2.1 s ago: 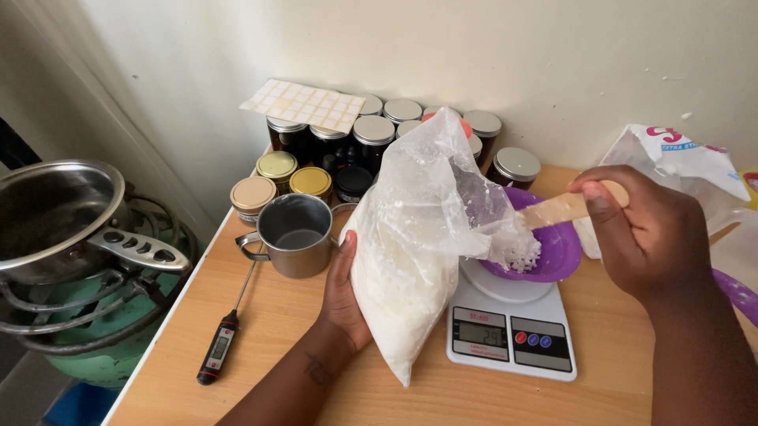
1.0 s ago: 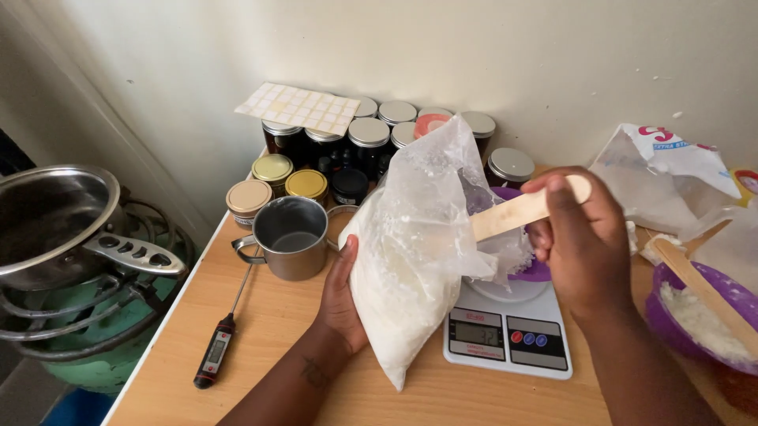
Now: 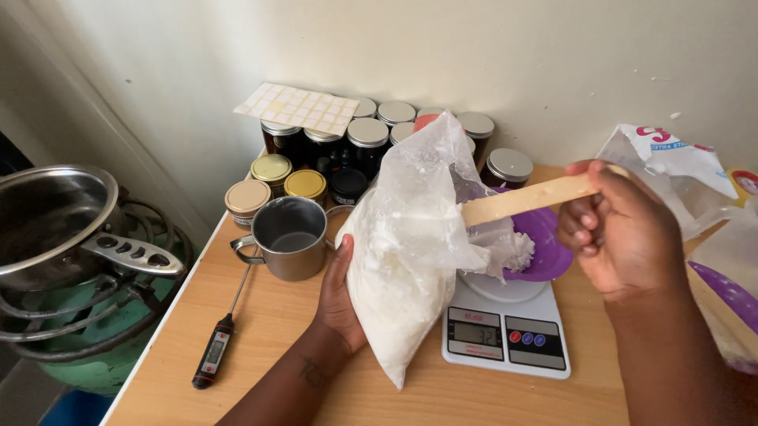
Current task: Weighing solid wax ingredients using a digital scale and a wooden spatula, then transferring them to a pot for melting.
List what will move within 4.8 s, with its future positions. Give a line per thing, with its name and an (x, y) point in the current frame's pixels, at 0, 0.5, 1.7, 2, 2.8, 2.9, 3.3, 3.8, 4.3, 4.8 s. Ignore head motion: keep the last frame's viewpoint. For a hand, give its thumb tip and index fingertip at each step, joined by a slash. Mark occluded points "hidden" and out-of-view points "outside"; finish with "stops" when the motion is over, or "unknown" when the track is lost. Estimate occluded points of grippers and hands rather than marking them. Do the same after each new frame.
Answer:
wooden spatula: (521, 199) (554, 189) (610, 181) (589, 185) (602, 182) (631, 171) (565, 195) (488, 222) (514, 202) (551, 191)
left hand: (350, 237)/(393, 224) (348, 236)/(389, 222) (349, 235)/(390, 220) (350, 234)/(391, 222) (349, 235)/(390, 221) (349, 235)/(394, 223) (352, 237)/(394, 225) (364, 229)/(393, 228) (349, 237)/(394, 224) (346, 236)/(388, 221)
right hand: (592, 171)/(572, 175) (631, 158)/(606, 164) (676, 157)/(661, 157) (647, 153)/(621, 159) (662, 154)/(636, 158) (713, 144)/(675, 154) (647, 156)/(619, 171) (531, 188)/(500, 199) (588, 167)/(559, 178) (626, 156)/(598, 167)

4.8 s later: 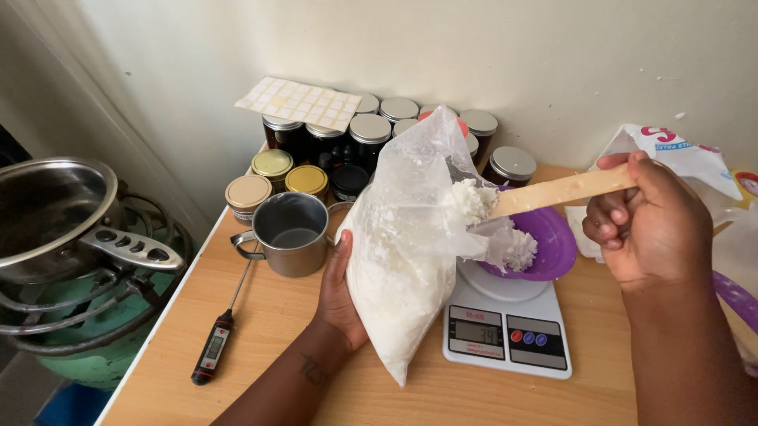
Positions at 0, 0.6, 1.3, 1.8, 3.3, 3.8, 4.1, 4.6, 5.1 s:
wooden spatula: (554, 191) (566, 188) (631, 175) (569, 197) (633, 173) (620, 184) (518, 209) (490, 223) (494, 234)
right hand: (632, 156)/(603, 167) (643, 154)/(618, 165) (727, 146)/(686, 154) (593, 186)/(582, 180) outside/(752, 145) (752, 166)/(701, 164) (576, 172)/(542, 190) (530, 186)/(500, 204) (545, 209)/(514, 220)

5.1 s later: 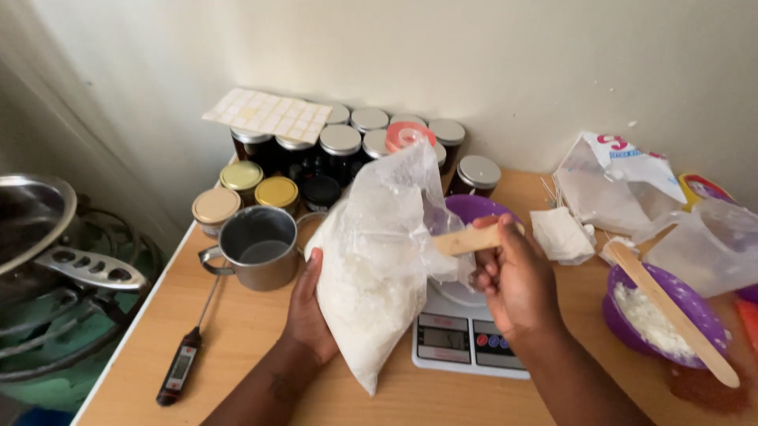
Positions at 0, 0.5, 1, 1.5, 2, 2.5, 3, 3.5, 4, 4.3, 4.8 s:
wooden spatula: (459, 241) (496, 222) (508, 218) (510, 215) (526, 207) (552, 194) (573, 198) (561, 207) (540, 215) (598, 193) (478, 239)
left hand: (317, 250)/(360, 234) (310, 250)/(352, 232) (312, 251)/(353, 233) (313, 249)/(353, 232) (314, 248)/(356, 233) (315, 248)/(355, 233) (312, 248)/(351, 231) (312, 246)/(353, 229) (323, 239)/(356, 226) (323, 234)/(348, 225) (328, 243)/(356, 234)
right hand: (507, 216)/(478, 227) (562, 197)/(534, 204) (569, 194)/(549, 201) (576, 193)/(555, 198) (592, 190)/(574, 195) (618, 185)/(602, 187) (639, 182)/(620, 186) (616, 186)/(595, 191) (581, 200)/(558, 203) (695, 177)/(663, 179) (521, 210)/(495, 222)

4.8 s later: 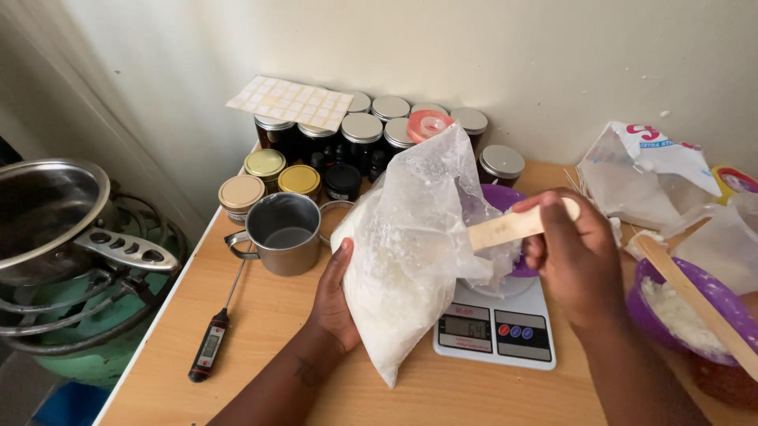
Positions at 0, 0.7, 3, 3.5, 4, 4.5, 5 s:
wooden spatula: (503, 228) (471, 230) (573, 202) (635, 175) (495, 238) (477, 239) (490, 222)
right hand: (549, 199)/(521, 212) (521, 203)/(490, 211) (615, 186)/(592, 186) (730, 186)/(714, 162) (543, 211)/(509, 222) (520, 211)/(487, 222) (550, 200)/(522, 206)

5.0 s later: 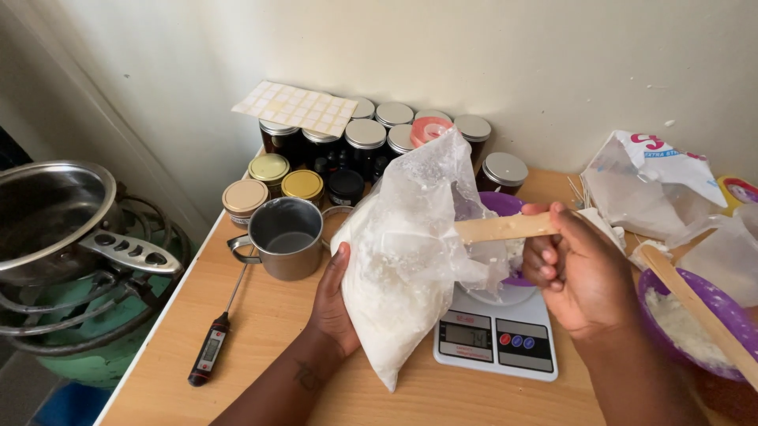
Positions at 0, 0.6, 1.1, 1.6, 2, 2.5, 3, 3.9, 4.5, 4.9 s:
wooden spatula: (495, 228) (537, 215) (553, 209) (599, 191) (606, 202) (567, 221) (637, 204) (485, 251) (482, 232) (527, 217)
left hand: (351, 240)/(383, 233) (343, 243)/(381, 229) (342, 242)/(382, 227) (340, 242)/(378, 227) (341, 241)/(377, 226) (343, 242)/(380, 227) (346, 243)/(384, 229) (345, 247)/(384, 232) (337, 236)/(373, 225) (333, 241)/(374, 224)
right hand: (556, 207)/(527, 213) (616, 187)/(585, 196) (638, 184)/(609, 191) (677, 180)/(655, 181) (673, 176)/(643, 186) (613, 221)/(592, 212) (745, 199)/(685, 203) (527, 219)/(493, 236) (549, 213)/(517, 218) (612, 191)/(579, 198)

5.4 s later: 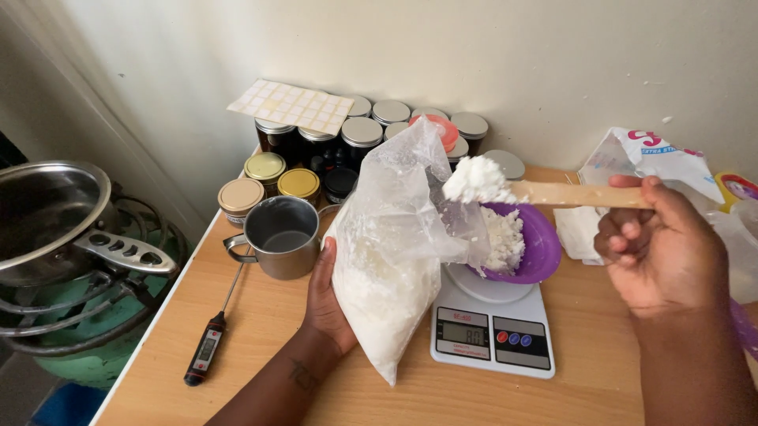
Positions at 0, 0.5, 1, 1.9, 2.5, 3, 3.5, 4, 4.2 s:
wooden spatula: (563, 195) (559, 214) (636, 196) (494, 244) (472, 246) (490, 229) (538, 208) (601, 184) (614, 195)
right hand: (647, 180)/(620, 185) (604, 206)/(581, 208) (715, 184)/(666, 181) (541, 204)/(501, 227) (518, 216)/(483, 232) (564, 198)/(526, 210) (616, 183)/(586, 192) (692, 172)/(659, 177) (688, 171)/(648, 179)

